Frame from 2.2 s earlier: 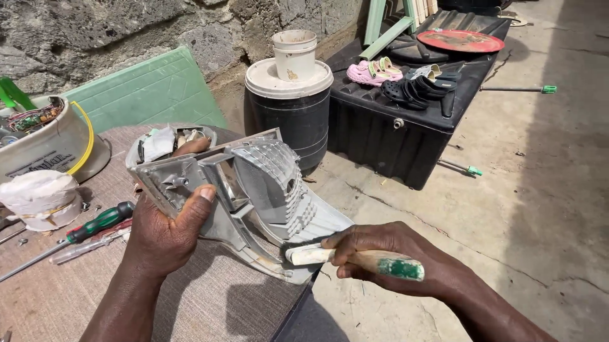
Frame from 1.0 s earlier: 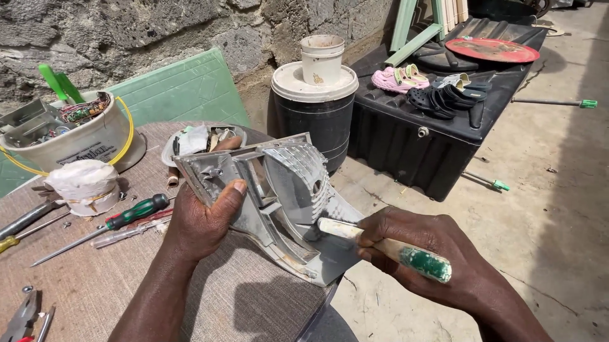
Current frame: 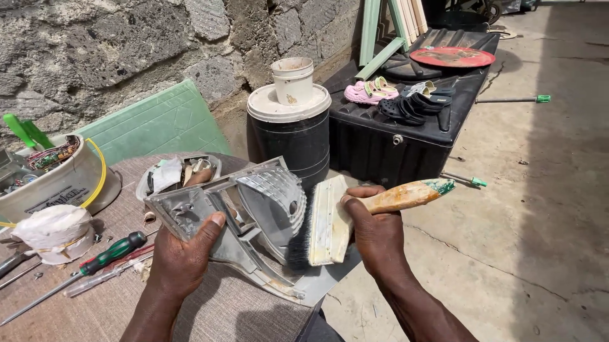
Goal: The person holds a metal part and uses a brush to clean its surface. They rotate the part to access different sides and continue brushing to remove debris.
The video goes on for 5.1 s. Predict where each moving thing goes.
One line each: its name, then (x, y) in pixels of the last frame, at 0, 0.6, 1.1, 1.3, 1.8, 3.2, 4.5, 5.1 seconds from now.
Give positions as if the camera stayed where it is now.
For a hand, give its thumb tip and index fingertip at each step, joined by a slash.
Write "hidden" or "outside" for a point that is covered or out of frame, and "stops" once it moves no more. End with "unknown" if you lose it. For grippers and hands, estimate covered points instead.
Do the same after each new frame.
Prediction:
silver car light housing: (247, 223) (237, 216) (254, 215) (249, 216) (234, 209) (255, 222) (225, 224) (227, 226)
wide wooden-handled paintbrush: (352, 214) (335, 239) (363, 188) (350, 200) (327, 261) (371, 168) (315, 197) (316, 265)
left hand: (218, 214)/(206, 175) (216, 213)/(205, 175) (220, 212)/(208, 172) (210, 212)/(201, 173) (200, 211)/(189, 173) (178, 207)/(181, 169) (157, 202)/(153, 190) (175, 193)/(166, 184)
right hand: (346, 200)/(348, 196) (338, 225)/(337, 219) (367, 176)/(367, 171) (354, 187)/(355, 181) (327, 247)/(322, 243) (352, 163)/(358, 150) (303, 194)/(303, 187) (322, 285)/(310, 282)

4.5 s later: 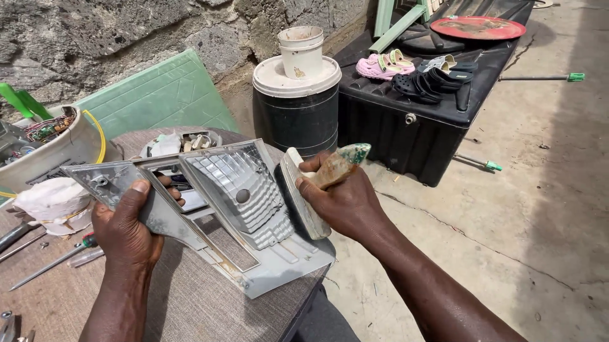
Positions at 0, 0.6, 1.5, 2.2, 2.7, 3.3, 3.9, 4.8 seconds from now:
silver car light housing: (219, 209) (219, 214) (210, 211) (192, 197) (182, 198) (197, 216) (194, 221) (185, 217)
wide wooden-handled paintbrush: (314, 185) (317, 255) (293, 253) (269, 259) (254, 255) (294, 250) (282, 252) (305, 301)
left hand: (145, 185)/(142, 172) (163, 178)/(153, 167) (161, 174)/(155, 166) (129, 182)/(158, 169) (119, 189)/(156, 198) (136, 189)/(172, 184) (131, 190)/(168, 194) (120, 183)/(148, 163)
right hand: (300, 181)/(301, 174) (316, 280)/(305, 275) (270, 279)/(265, 265) (239, 261)/(241, 253) (217, 261)/(217, 251) (266, 274)/(274, 260) (257, 275)/(260, 255) (290, 334)/(286, 337)

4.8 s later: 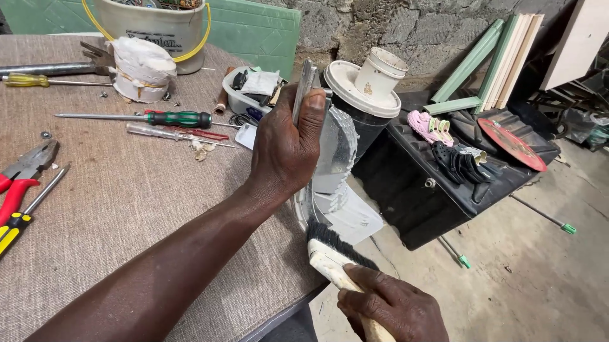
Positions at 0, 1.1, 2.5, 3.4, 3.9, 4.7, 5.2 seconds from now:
silver car light housing: (328, 157) (358, 172) (129, 154) (173, 106) (192, 159) (195, 157) (178, 110)
wide wooden-handled paintbrush: (350, 280) (395, 249) (290, 234) (282, 234) stops
left hand: (318, 99)/(319, 94) (360, 137)/(358, 103) outside/(24, 46) (6, 45)/(54, 63) (38, 68)/(97, 85) (8, 65)/(85, 77) outside
right hand: (342, 300)/(344, 301) (385, 243)/(385, 237) (290, 190)/(301, 198) (285, 158)/(293, 154) (239, 242)/(239, 239) (245, 230)/(250, 231) (281, 181)/(290, 154)

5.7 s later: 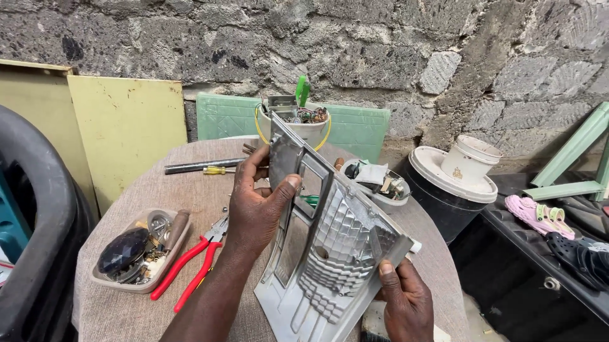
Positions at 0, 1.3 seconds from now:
silver car light housing: (324, 237) (325, 251)
left hand: (294, 179)/(269, 147) (314, 200)/(297, 169)
right hand: (387, 265)/(375, 254) (365, 299)/(380, 288)

